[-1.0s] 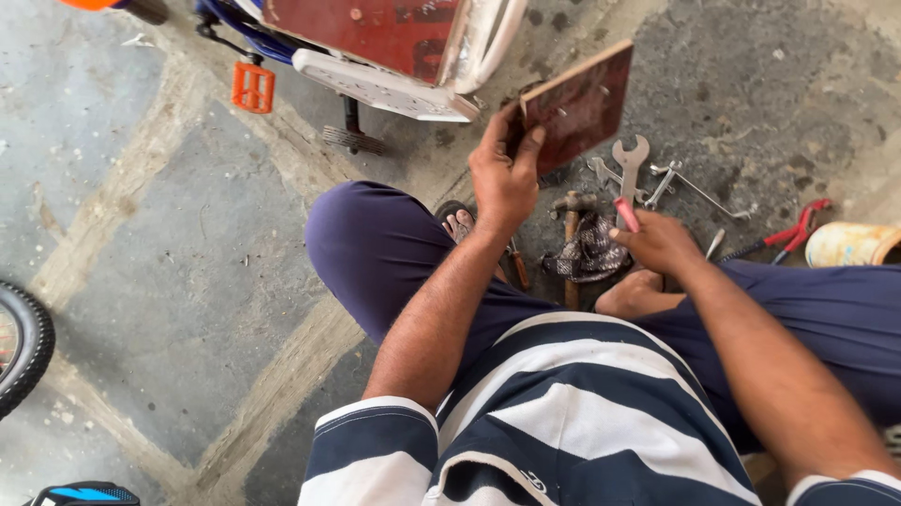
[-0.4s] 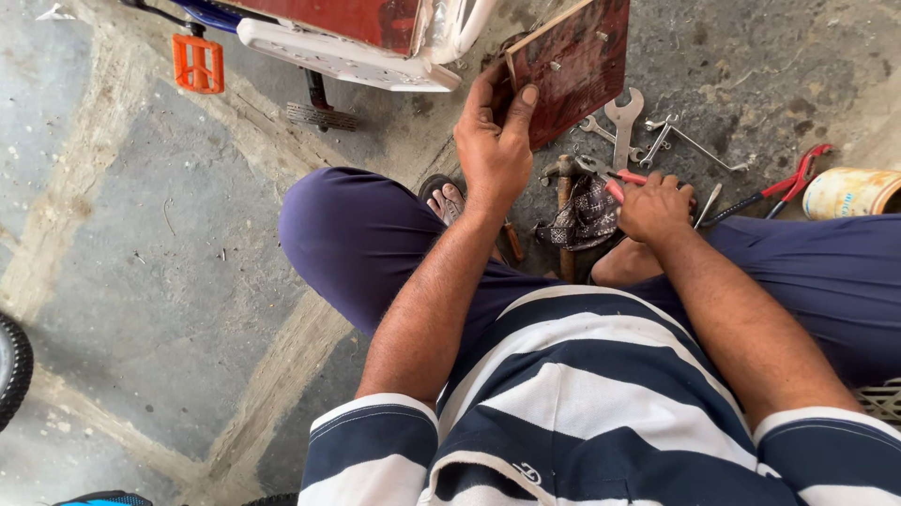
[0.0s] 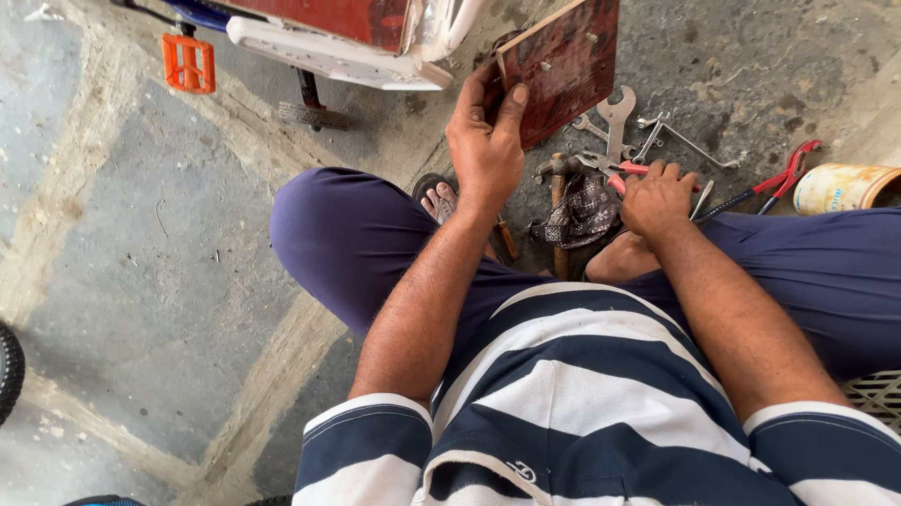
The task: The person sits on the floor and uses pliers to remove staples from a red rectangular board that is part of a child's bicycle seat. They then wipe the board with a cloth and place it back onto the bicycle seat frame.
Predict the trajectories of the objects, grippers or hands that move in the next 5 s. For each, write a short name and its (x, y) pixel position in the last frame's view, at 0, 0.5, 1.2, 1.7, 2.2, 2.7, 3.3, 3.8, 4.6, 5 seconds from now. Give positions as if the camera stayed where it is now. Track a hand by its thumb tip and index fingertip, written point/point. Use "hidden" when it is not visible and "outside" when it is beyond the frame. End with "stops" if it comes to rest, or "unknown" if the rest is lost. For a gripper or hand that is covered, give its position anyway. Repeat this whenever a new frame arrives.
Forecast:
small red rectangular board: (560, 67) (557, 73) (557, 75) (560, 71) (571, 66) (588, 67) (600, 90) (603, 88) (604, 90) (620, 94)
pink-handled pliers: (615, 171) (620, 177) (617, 160) (618, 171) (631, 159) (623, 155) stops
left hand: (519, 89)/(502, 63) (516, 91)/(500, 64) (518, 90)/(501, 62) (522, 91)/(503, 63) (518, 87)/(504, 59) (522, 81)/(520, 59) (529, 86)/(541, 60) (540, 92)/(551, 58) (582, 138)/(558, 69) (593, 138)/(555, 60)
right hand: (631, 190)/(638, 183) (635, 186)/(647, 179) (637, 185)/(634, 171) (634, 179)/(638, 173) (609, 187)/(631, 154) (699, 70)/(652, 73) (664, 128)/(672, 106) (684, 156)/(692, 92) (642, 151)/(657, 112) (651, 117)/(661, 89)

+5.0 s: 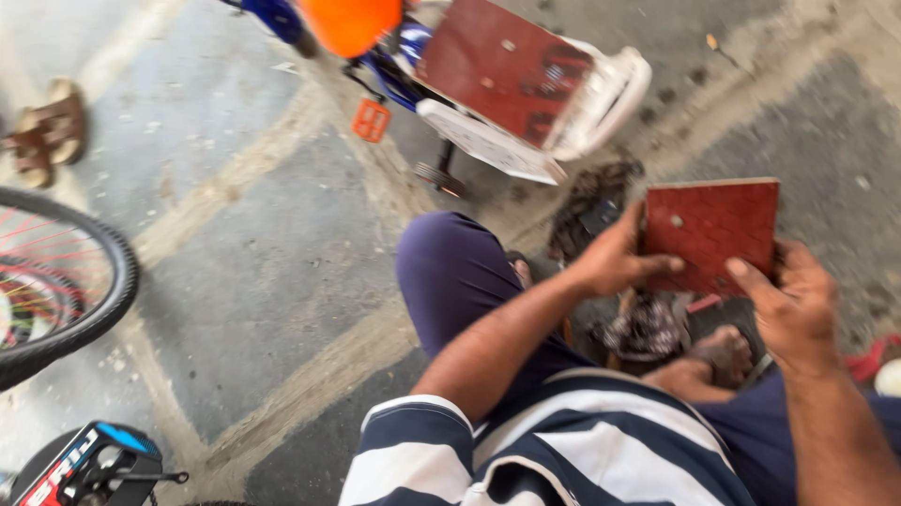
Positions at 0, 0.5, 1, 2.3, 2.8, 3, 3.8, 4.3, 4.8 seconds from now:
small red rectangular board: (711, 236) (753, 255) (751, 248) (754, 259) (754, 259) (754, 259) (754, 259) (754, 259) (753, 247)
blue child's bicycle with orange backrest: (411, 59) (411, 59) (400, 43) (507, 80) (514, 92) (505, 96) (440, 85) (450, 72) (437, 65)
left hand: (679, 264)/(658, 195) (628, 200)/(616, 180) (431, 43)/(401, 60) (625, 103)/(617, 91) (626, 110)/(603, 110) (614, 112)/(599, 104) (509, 133)/(480, 129) (497, 142)/(459, 125) (551, 79)/(529, 32)
right hand: (736, 262)/(750, 242) (751, 247)/(756, 242) (715, 223)/(750, 210) (818, 170)/(836, 176) (816, 164)/(849, 162) (766, 165)/(783, 163) (634, 218)/(638, 215) (649, 272)/(663, 268) (725, 252)/(744, 250)

